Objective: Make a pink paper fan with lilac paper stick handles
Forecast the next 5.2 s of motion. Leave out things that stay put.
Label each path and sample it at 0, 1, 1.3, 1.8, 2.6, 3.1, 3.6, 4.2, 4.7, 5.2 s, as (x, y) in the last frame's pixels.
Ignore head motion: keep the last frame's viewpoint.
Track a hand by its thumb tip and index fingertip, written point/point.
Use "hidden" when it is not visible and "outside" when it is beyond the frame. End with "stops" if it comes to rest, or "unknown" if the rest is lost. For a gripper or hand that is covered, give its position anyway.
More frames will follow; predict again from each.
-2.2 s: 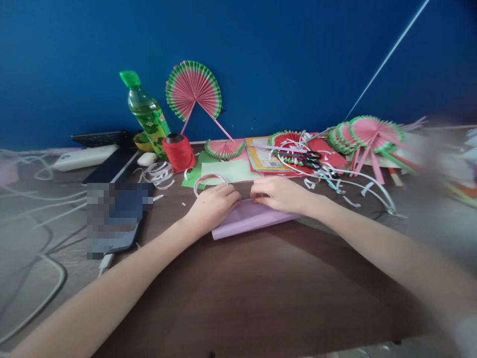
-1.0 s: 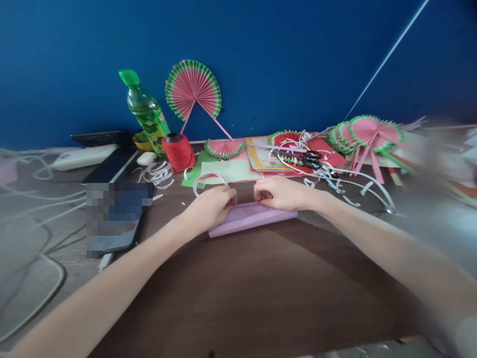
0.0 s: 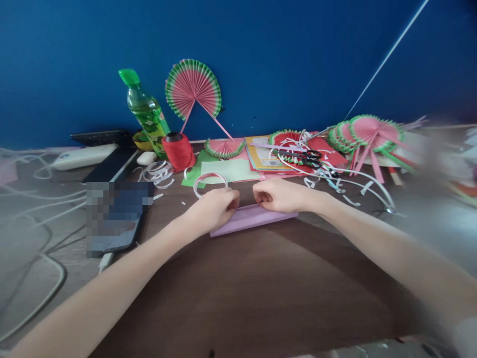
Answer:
right hand: (266, 203)/(262, 205) (264, 206)/(264, 206) (262, 209)/(263, 206) (273, 205)/(264, 209) (266, 211)/(266, 207) (270, 209)/(267, 205) (261, 205)/(259, 208) (253, 220)/(245, 223) (265, 219)/(249, 221) (268, 217)/(248, 222)

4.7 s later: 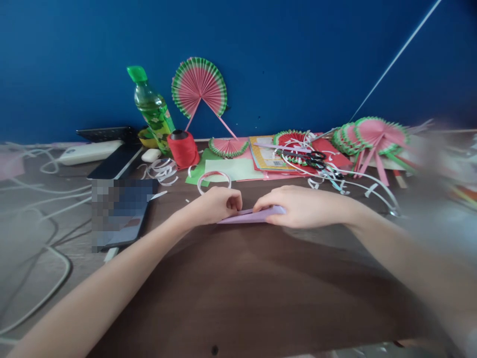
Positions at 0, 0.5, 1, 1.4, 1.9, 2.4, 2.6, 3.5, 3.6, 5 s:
lilac paper sheet (rolled into a stick): (252, 216) (252, 216) (250, 217) (243, 227) (240, 209) (237, 222) (237, 210) (257, 217) (253, 209) (247, 210)
left hand: (233, 211)/(238, 213) (233, 212)/(238, 215) (242, 214)/(241, 214) (242, 216)/(246, 220) (243, 206)/(237, 213) (247, 203)/(239, 213) (242, 198)/(235, 209) (247, 205)/(239, 217) (240, 198)/(234, 212) (235, 197)/(234, 201)
right hand: (270, 218)/(253, 219) (273, 215)/(252, 221) (270, 216)/(251, 216) (265, 224)/(244, 220) (267, 208)/(252, 207) (268, 197)/(253, 205) (273, 196)/(260, 204) (269, 176)/(270, 171) (272, 171)/(273, 166) (262, 195)/(258, 200)

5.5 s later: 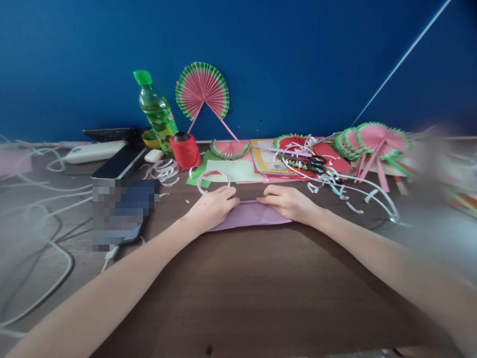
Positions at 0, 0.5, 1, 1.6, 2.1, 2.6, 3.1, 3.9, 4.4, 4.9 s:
left hand: (234, 201)/(235, 204) (237, 202)/(235, 206) (236, 203)/(235, 205) (236, 205)/(233, 210) (236, 203)/(235, 208) (236, 207)/(234, 213) (235, 207)/(232, 210) (234, 212)/(230, 213) (230, 208)/(230, 212) (229, 209)/(227, 213)
right hand: (265, 202)/(257, 204) (265, 203)/(262, 204) (269, 201)/(267, 202) (273, 204)/(268, 209) (270, 203)/(272, 207) (273, 209)/(276, 215) (271, 205)/(274, 209) (275, 209)/(275, 207) (280, 210)/(279, 213) (284, 219)/(281, 227)

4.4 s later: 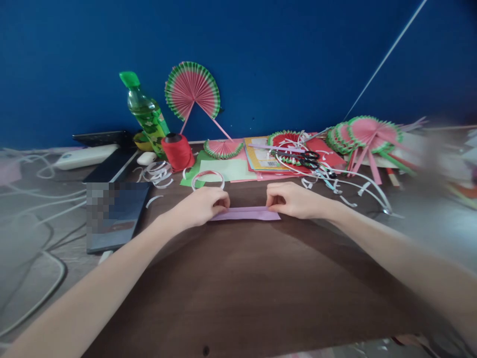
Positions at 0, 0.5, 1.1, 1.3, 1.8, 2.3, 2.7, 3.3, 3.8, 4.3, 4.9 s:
left hand: (223, 208)/(224, 212) (222, 209)/(221, 212) (222, 210)/(222, 211) (214, 210)/(217, 213) (212, 213)/(215, 216) (213, 214)/(216, 214) (213, 214)/(215, 218) (216, 221)/(215, 221) (227, 231)/(235, 232) (234, 239)/(241, 216) (241, 241)/(241, 216)
right hand: (273, 207)/(272, 211) (277, 216)/(275, 225) (276, 206)/(272, 210) (274, 204)/(272, 208) (283, 213)/(271, 217) (277, 207)/(271, 212) (278, 209)/(273, 214) (284, 220)/(273, 225) (274, 224)/(265, 225) (251, 238)/(243, 224) (257, 232)/(252, 229)

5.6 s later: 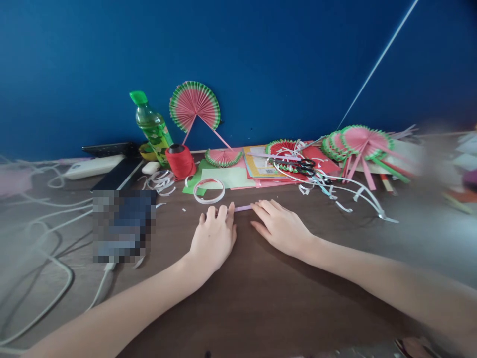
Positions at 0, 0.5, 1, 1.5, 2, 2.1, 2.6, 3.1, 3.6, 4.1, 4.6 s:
lilac paper sheet (rolled into a stick): (242, 208) (242, 209) (243, 208) (243, 211) (243, 215) (243, 215) (241, 188) (265, 162) (266, 156) (267, 146) (267, 146)
white tape roll: (209, 191) (209, 191) (209, 191) (209, 191) (209, 191) (209, 191) (209, 191) (207, 188) (225, 174) (227, 183) (228, 185)
left hand: (230, 225)/(232, 205) (229, 226)/(229, 207) (224, 216)/(226, 212) (223, 212)/(226, 214) (236, 217)/(234, 223) (236, 218)/(233, 222) (225, 202)/(225, 194) (213, 197)/(211, 200) (233, 162)/(232, 170) (237, 175)/(238, 176) (239, 183)/(239, 183)
right hand: (254, 222)/(252, 208) (259, 214)/(257, 210) (261, 210)/(257, 210) (261, 208)/(256, 211) (248, 215)/(251, 219) (250, 215)/(250, 218) (257, 195)/(249, 194) (275, 164)/(271, 161) (239, 166)/(224, 155) (239, 168)/(222, 166) (238, 174)/(230, 175)

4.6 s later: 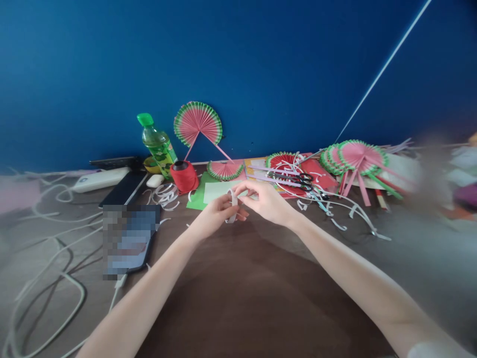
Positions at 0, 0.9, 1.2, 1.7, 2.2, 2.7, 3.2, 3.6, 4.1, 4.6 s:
left hand: (243, 206)/(242, 204) (242, 201)/(238, 201) (242, 203)/(239, 202) (242, 200)/(242, 203) (239, 199)/(238, 201) (240, 200)/(235, 201) (236, 199)/(235, 206) (235, 204)/(231, 211) stops

